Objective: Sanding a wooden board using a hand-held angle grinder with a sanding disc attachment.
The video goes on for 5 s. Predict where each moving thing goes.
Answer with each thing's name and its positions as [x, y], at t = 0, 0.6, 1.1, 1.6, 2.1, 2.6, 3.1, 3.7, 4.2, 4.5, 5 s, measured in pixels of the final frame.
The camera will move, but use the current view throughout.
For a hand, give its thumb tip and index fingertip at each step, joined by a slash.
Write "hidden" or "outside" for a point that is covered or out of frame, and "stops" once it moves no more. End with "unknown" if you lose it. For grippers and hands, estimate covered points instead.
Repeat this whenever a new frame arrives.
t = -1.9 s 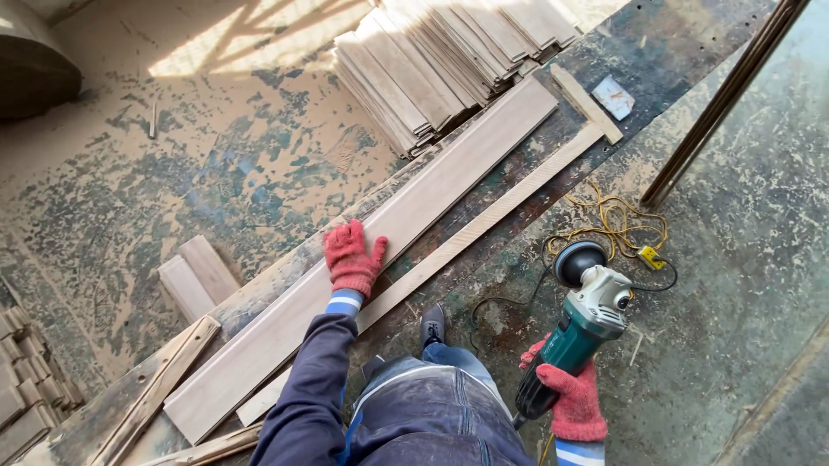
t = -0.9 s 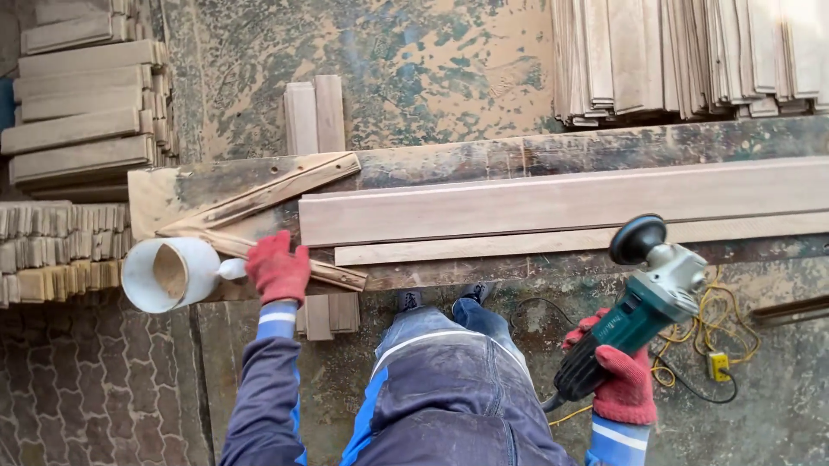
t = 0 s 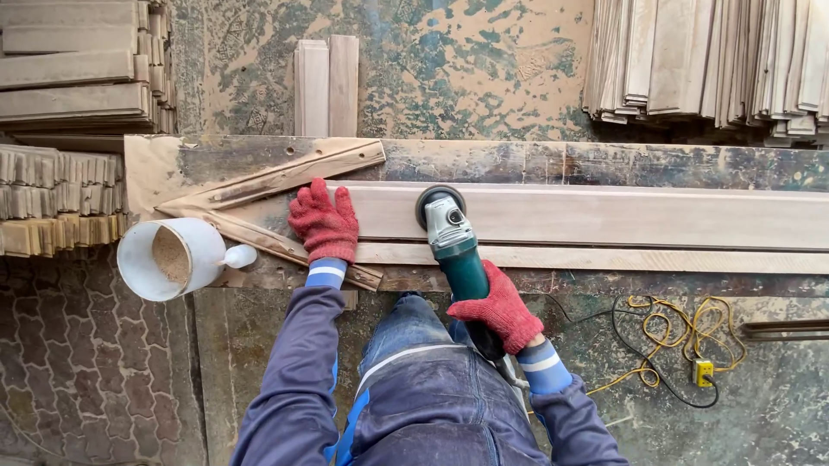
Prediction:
teal angle grinder with sanding disc: [460, 264] [589, 275] [447, 253] [545, 259] [428, 248] [620, 252] [666, 248] [659, 264] [568, 260] [650, 258] [541, 249]
long pale wooden board: [586, 215] [577, 216] [562, 210] [561, 212] [575, 205] [598, 203] [625, 194] [614, 198] [634, 192] [622, 195] [621, 189]
left hand: [346, 190]/[321, 181] [350, 190]/[329, 182] [346, 188]/[329, 181] [347, 190]/[330, 181] [345, 184]/[331, 179] [346, 182]/[335, 180] [346, 184]/[334, 178] [349, 185]/[338, 179] [348, 184]/[338, 179] [344, 193]/[335, 188] [349, 183]/[340, 176]
right hand: [446, 314]/[462, 273] [557, 306]/[578, 287] [423, 299]/[445, 259] [514, 294]/[536, 269] [406, 298]/[429, 250] [590, 281]/[608, 262] [636, 276]/[649, 256] [628, 295]/[641, 275] [552, 304]/[564, 269] [618, 293]/[632, 273] [528, 296]/[539, 261]

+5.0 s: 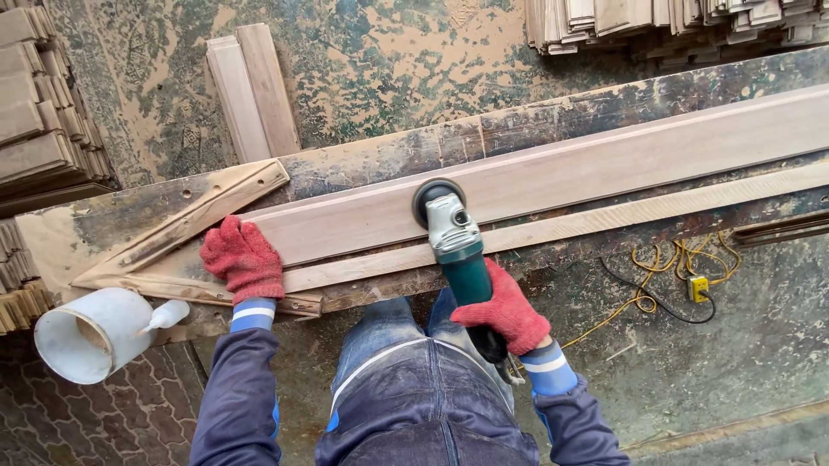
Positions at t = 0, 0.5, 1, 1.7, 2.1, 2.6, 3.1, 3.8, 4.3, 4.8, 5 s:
teal angle grinder with sanding disc: [461, 261] [560, 249] [541, 257] [453, 250] [648, 205] [573, 218] [403, 268] [471, 256] [394, 278] [378, 290] [320, 305]
long pale wooden board: [534, 179] [517, 185] [515, 181] [517, 182] [511, 176] [505, 176] [514, 177] [464, 209] [437, 227] [424, 242] [434, 236]
right hand: [452, 321]/[464, 273] [531, 300]/[546, 268] [512, 306]/[530, 272] [445, 307]/[453, 254] [622, 243]/[627, 212] [550, 263]/[561, 234] [397, 330]/[404, 266] [455, 306]/[468, 268] [379, 334]/[393, 281] [366, 341]/[380, 297] [313, 360]/[328, 308]

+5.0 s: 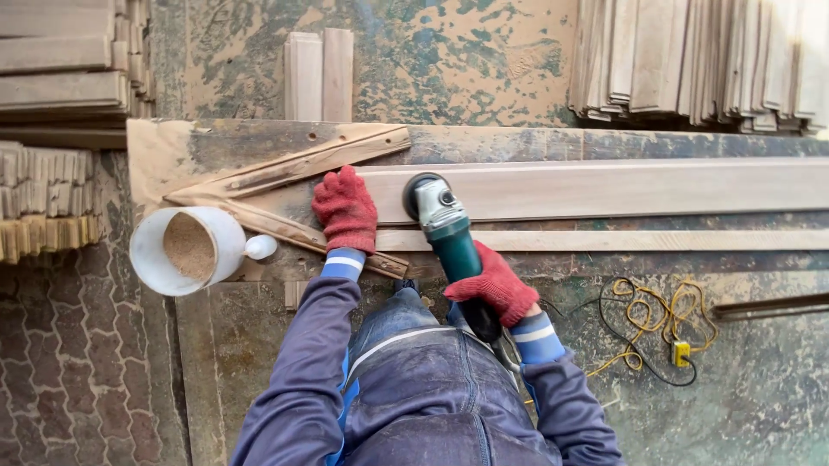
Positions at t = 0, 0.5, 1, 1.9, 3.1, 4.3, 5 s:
teal angle grinder with sanding disc: [452, 249] [583, 245] [439, 245] [405, 242] [744, 413] [798, 373] [827, 324]
long pale wooden board: [598, 189] [597, 195] [583, 194] [589, 199] [609, 135] [604, 127] [585, 194]
left hand: [362, 180]/[351, 171] [364, 185]/[353, 174] [349, 201]/[336, 215] [435, 253]/[423, 250] [609, 167]/[610, 110] [682, 157]/[668, 155] [601, 203]/[601, 211]
right hand: [442, 298]/[451, 257] [563, 275]/[572, 259] [429, 293]/[437, 252] [405, 264]/[399, 246] [715, 435]/[721, 398] [777, 399]/[768, 361] [716, 338]/[696, 291]

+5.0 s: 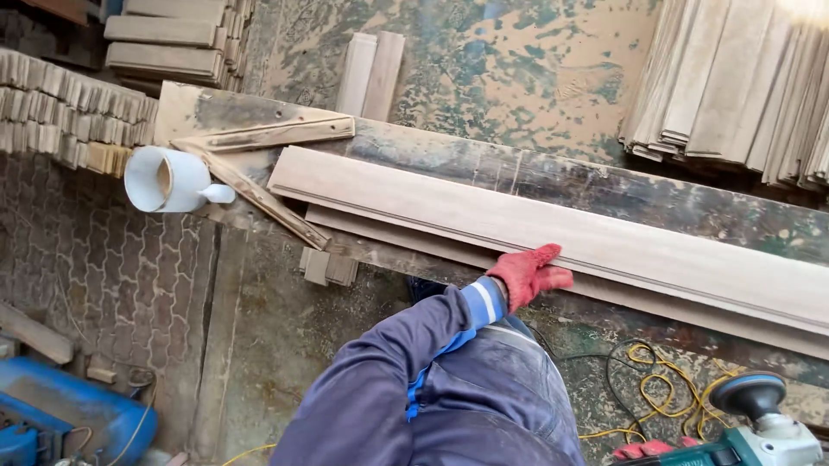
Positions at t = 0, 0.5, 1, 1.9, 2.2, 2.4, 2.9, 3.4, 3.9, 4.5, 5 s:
teal angle grinder with sanding disc: [738, 443] [672, 439] [605, 398] [322, 290] [325, 275] [341, 271] [356, 262] [303, 236] [317, 249] [345, 252] [309, 245]
long pale wooden board: [563, 239] [493, 231] [548, 227] [498, 244] stops
left hand: [548, 245]/[553, 255] [296, 171]/[255, 165] [290, 189]/[281, 178] [293, 320]/[335, 300] [319, 292]/[339, 278] [337, 283]/[353, 276] [363, 272]/[384, 260] [317, 239]/[335, 231] [313, 254]/[331, 249] [349, 261]/[367, 254] [316, 254]/[334, 244]
right hand: [599, 414]/[607, 360] [622, 464]/[647, 417] [564, 433]/[589, 386] [313, 338]/[329, 303] [303, 343]/[322, 325] [317, 329]/[336, 313] [309, 309]/[340, 305] [266, 292]/[298, 283] [291, 309]/[315, 297] [305, 310]/[336, 306] [280, 309]/[316, 298]

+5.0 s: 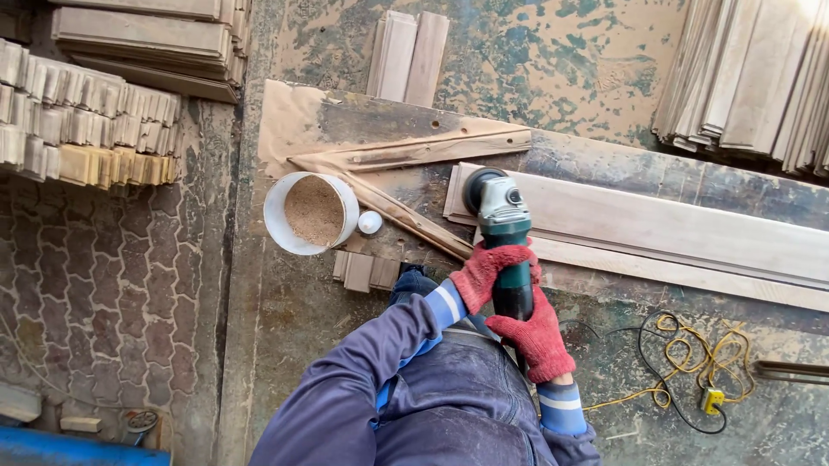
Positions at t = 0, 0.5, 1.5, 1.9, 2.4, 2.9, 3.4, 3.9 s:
teal angle grinder with sanding disc: [504, 243] [499, 252] [520, 258] [487, 244] [649, 266] [611, 243] [493, 234] [621, 257]
left hand: [538, 255]/[533, 241] [523, 270]/[529, 249] [537, 273]/[542, 263] [520, 245]/[517, 233] [677, 273]/[660, 263] [639, 250]/[632, 242] [517, 225]/[517, 216] [649, 259]/[643, 254]
right hand: [486, 319]/[514, 301] [493, 335]/[508, 305] [497, 336]/[513, 314] [474, 318]/[501, 296] [610, 323]/[628, 316] [592, 312]/[602, 295] [488, 307]/[510, 278] [591, 317]/[606, 305]

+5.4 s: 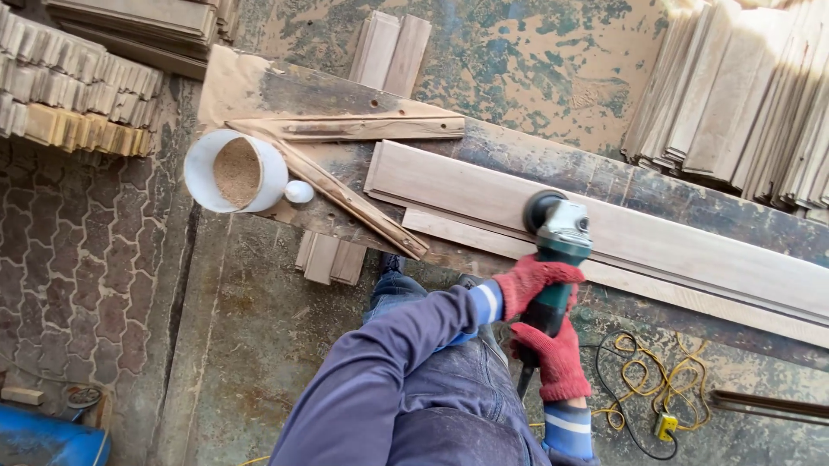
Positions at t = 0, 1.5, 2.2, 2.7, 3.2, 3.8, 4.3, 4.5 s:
teal angle grinder with sanding disc: [554, 267] [477, 238] [495, 230] [425, 209] [456, 214] [540, 241] [560, 248] [520, 235]
left hand: [576, 276]/[571, 270] [505, 240]/[502, 233] [516, 236]/[517, 233] [451, 200]/[456, 198] [482, 211]/[481, 212] [566, 243]/[561, 241] [581, 254]/[581, 254] [539, 241]/[542, 237]
right hand: [511, 325]/[534, 320] [463, 311]/[487, 289] [473, 302]/[491, 287] [415, 278]/[444, 259] [438, 288]/[466, 272] [511, 307]/[531, 298] [530, 315]/[539, 303] [500, 307]/[511, 298]

